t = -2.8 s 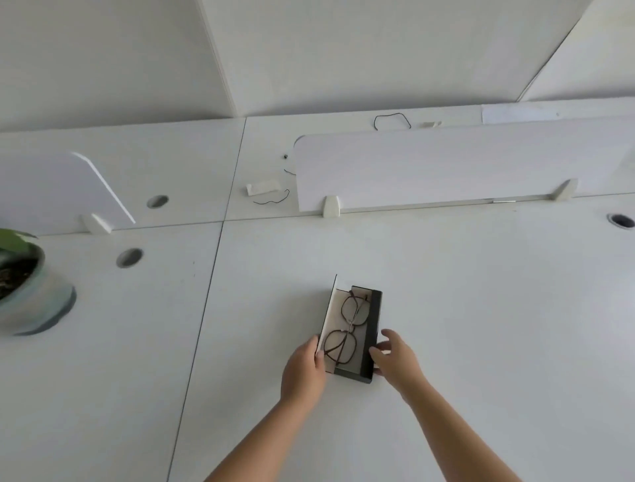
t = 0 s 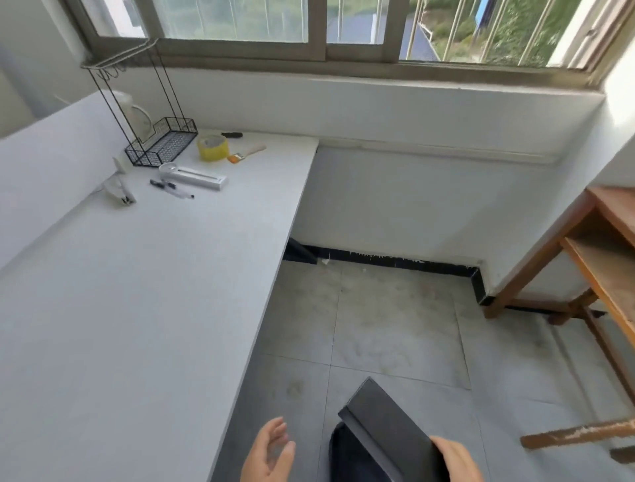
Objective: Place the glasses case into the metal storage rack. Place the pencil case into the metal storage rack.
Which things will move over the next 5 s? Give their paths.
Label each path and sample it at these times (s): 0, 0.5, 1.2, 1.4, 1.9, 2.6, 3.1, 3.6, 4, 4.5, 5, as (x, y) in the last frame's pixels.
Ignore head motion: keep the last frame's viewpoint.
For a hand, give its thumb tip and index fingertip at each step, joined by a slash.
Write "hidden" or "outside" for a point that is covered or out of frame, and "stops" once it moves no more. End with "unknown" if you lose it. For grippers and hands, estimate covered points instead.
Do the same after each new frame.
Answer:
black rectangular glasses case: hidden hidden (274, 147) (245, 125) (169, 118) (159, 142) (158, 143) (159, 133) (163, 138) stops

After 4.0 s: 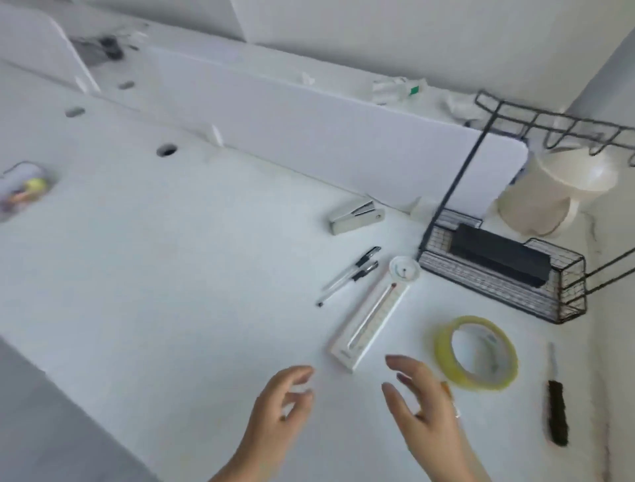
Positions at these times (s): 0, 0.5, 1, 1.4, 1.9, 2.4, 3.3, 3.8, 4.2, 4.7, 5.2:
cartoon-printed pencil case: (22, 190) (22, 190) (22, 190) (22, 190) (22, 190) (26, 186) outside outside outside outside outside
left hand: (320, 393)/(325, 373) outside outside outside outside outside outside outside unknown
right hand: (380, 390)/(375, 364) outside outside outside outside/(1, 186) outside/(25, 185) outside outside unknown

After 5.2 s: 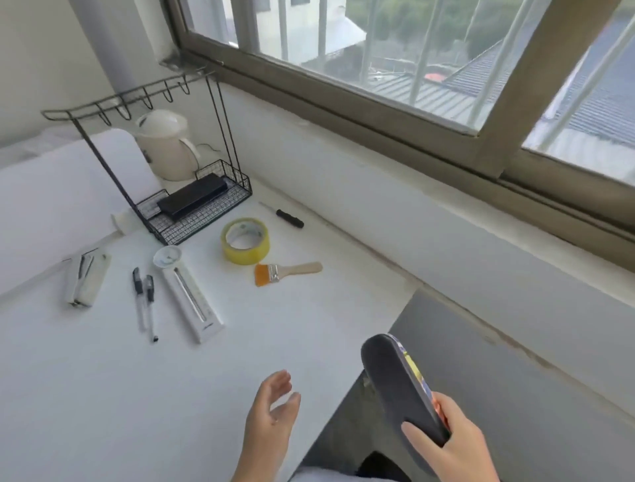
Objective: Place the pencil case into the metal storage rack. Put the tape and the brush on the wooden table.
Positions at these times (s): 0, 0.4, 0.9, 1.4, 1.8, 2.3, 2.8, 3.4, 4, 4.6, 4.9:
cartoon-printed pencil case: (405, 396) (334, 267) (260, 220) (207, 185) (194, 188) (189, 186) stops
yellow tape roll: (245, 241) (245, 241) (245, 241) (245, 241) (245, 241) (245, 241) (245, 241) (246, 238) (274, 325) outside outside
orange-bristled paintbrush: (287, 271) (287, 271) (287, 271) (287, 271) (287, 271) (287, 271) (287, 271) (288, 267) (338, 284) outside hidden
left hand: (294, 395)/(292, 378) (267, 316)/(261, 301) (219, 227)/(216, 219) (182, 196)/(172, 186) (188, 202)/(164, 198) (184, 202)/(164, 200) (189, 200)/(165, 198) (237, 248)/(235, 250) (250, 336)/(264, 330) outside outside
right hand: (401, 434)/(412, 413) (342, 288)/(345, 269) (269, 222)/(257, 210) (226, 191)/(223, 163) (208, 187)/(212, 163) (205, 179)/(206, 160) (233, 179)/(231, 170) (315, 283)/(308, 270) (343, 300)/(344, 298) outside unknown

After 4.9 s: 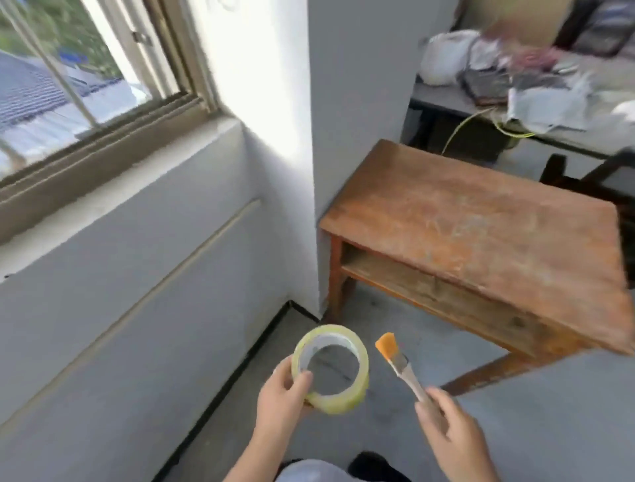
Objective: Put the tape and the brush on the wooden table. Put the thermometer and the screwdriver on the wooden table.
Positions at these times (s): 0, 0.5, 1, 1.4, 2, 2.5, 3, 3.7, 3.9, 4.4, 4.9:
yellow tape roll: (330, 369) (386, 229) (397, 170) (388, 155) stops
orange-bristled paintbrush: (407, 374) (457, 249) (441, 183) (419, 174) stops
left hand: (309, 376)/(316, 360) (367, 231)/(374, 223) (386, 168)/(381, 166) (379, 149)/(375, 156) (374, 154)/(365, 158) (353, 296)/(351, 280) outside outside unknown
right hand: (412, 408)/(405, 392) (459, 260)/(450, 256) (442, 186)/(445, 190) (416, 170)/(423, 178) (413, 172)/(420, 181) (401, 258)/(395, 247) outside outside unknown

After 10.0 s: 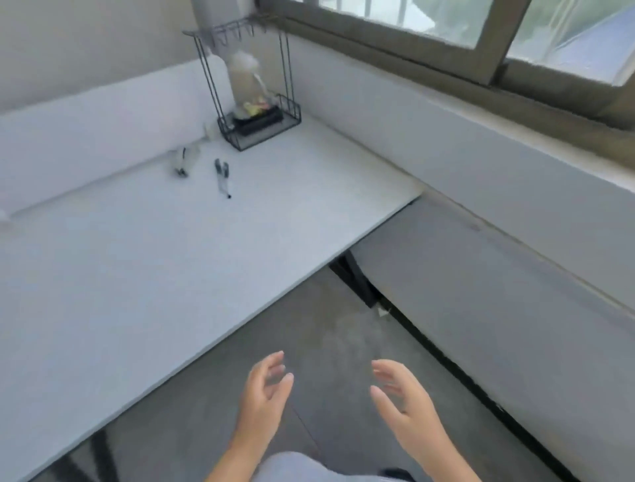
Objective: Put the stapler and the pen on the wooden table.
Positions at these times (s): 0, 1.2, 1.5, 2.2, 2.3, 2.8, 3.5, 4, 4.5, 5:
light grey stapler: (185, 160) (172, 115) (169, 119) (169, 177) (194, 188) outside hidden hidden hidden hidden
pair of black-capped pens: (222, 177) (203, 132) (204, 125) (226, 175) (254, 202) outside hidden hidden hidden hidden
left hand: (288, 377)/(288, 356) (196, 162)/(171, 160) (189, 166)/(171, 164) (210, 254)/(201, 239) (231, 264)/(223, 244) outside/(457, 481) outside unknown
right hand: (374, 392)/(366, 369) (231, 176)/(229, 173) (233, 167)/(234, 169) (261, 228)/(262, 233) (284, 255)/(281, 264) outside unknown

